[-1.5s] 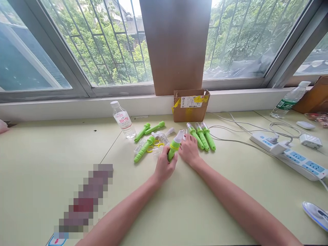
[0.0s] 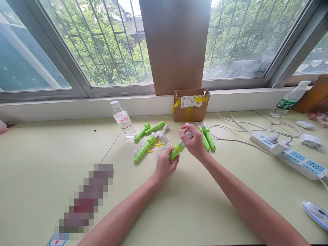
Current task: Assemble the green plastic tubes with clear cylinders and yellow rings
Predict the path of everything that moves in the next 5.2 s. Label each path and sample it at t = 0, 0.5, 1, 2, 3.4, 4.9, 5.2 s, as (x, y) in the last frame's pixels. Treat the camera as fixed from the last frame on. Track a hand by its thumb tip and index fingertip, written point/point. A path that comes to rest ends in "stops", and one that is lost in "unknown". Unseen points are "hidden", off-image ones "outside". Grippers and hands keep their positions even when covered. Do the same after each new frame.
green plastic tube with white tip: (177, 150) (176, 150) (176, 153) (180, 157) stops
clear plastic cylinder: (187, 137) (185, 138) (188, 147) (190, 159) stops
right hand: (182, 130)/(183, 129) (179, 134)/(179, 131) (186, 149)/(187, 145) (185, 162)/(185, 156) stops

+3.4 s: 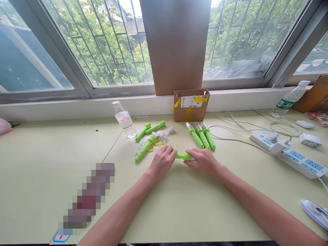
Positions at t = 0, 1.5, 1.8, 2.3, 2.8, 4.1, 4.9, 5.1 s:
green plastic tube with white tip: (181, 156) (182, 156) (182, 157) (180, 159) (178, 161) (176, 161) (177, 160) (178, 159)
clear plastic cylinder: (191, 158) (192, 157) (192, 159) (190, 160) (189, 162) (185, 160) (187, 161) (188, 161)
left hand: (173, 156)/(175, 156) (176, 159)/(179, 154) (172, 157)/(175, 159) (173, 159)/(172, 160) (168, 161)/(169, 163) (173, 163)/(170, 167) (169, 160)/(168, 162) (167, 157)/(169, 159)
right hand: (186, 161)/(187, 155) (187, 161)/(188, 155) (186, 163)/(187, 156) (185, 164)/(188, 160) (183, 165)/(186, 161) (186, 161)/(181, 157) (183, 162)/(185, 159) (182, 165)/(188, 164)

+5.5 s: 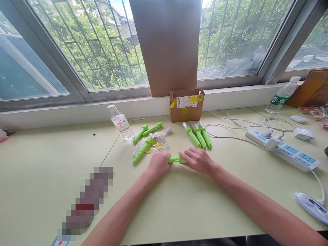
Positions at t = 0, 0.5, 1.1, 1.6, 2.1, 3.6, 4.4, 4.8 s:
green plastic tube with white tip: (175, 160) (177, 159) (178, 161) (178, 158) (179, 163) (182, 162) (183, 149) (191, 140)
clear plastic cylinder: (186, 161) (186, 161) (187, 162) hidden hidden hidden (181, 136) (179, 134)
left hand: (168, 161)/(167, 163) (167, 160)/(168, 161) (167, 161)/(169, 162) (169, 160)/(169, 162) (175, 170)/(175, 175) (175, 168)/(174, 172) (180, 157)/(174, 147) (179, 163)/(179, 156)
right hand: (182, 162)/(182, 157) (183, 162)/(186, 160) (184, 165)/(187, 162) (191, 154)/(189, 157) (188, 153)/(186, 155) (190, 152)/(189, 156) (185, 156)/(179, 149) (186, 156)/(181, 152)

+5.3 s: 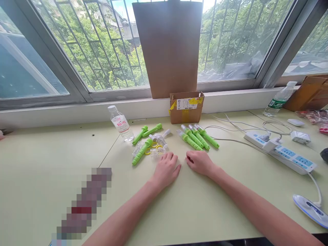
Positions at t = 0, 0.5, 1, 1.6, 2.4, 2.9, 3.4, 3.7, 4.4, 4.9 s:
green plastic tube: (142, 152) (142, 152) (142, 152) (141, 153) (142, 146) (145, 145) (145, 145) (144, 143) (170, 146) (179, 152)
yellow ring: hidden hidden hidden hidden hidden hidden hidden hidden (173, 150) (182, 168)
left hand: (179, 165)/(177, 163) (179, 165)/(177, 164) (163, 154)/(162, 146) (163, 152)/(157, 140) (154, 151)/(150, 143) (154, 150)/(149, 147) (149, 151)/(149, 153) (147, 149)/(148, 150) (172, 155)/(172, 156) (179, 162)/(181, 162)

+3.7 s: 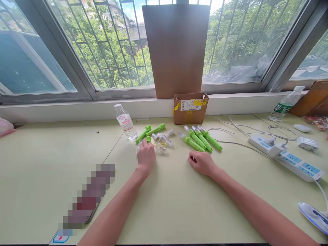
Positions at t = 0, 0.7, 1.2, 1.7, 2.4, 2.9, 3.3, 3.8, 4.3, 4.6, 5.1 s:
green plastic tube: (147, 141) (173, 146) (182, 152) (182, 154) (181, 157) stops
yellow ring: hidden (176, 150) (184, 169) (188, 165) (193, 153) (190, 154) stops
left hand: (150, 148)/(150, 149) (175, 154)/(174, 156) (181, 162)/(184, 162) (179, 162)/(180, 164) (179, 161)/(180, 156) (177, 161)/(179, 156) (180, 162)/(181, 158) (179, 161)/(180, 157) (179, 162)/(181, 157) (179, 162)/(182, 157) (178, 160)/(179, 156)

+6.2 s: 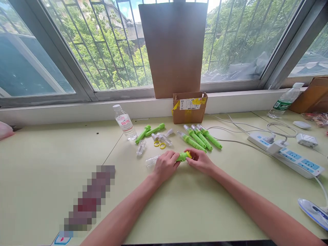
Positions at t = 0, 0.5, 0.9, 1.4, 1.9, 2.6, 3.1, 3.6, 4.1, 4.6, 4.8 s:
right hand: (186, 159)/(184, 155) (187, 159)/(184, 155) (188, 156)/(183, 151) (190, 151)/(183, 150) (188, 154)/(184, 149) (186, 157)/(183, 148) (186, 156)/(183, 147) (186, 156)/(183, 148) (186, 155)/(185, 150) (186, 157)/(192, 156) (185, 156)/(193, 157)

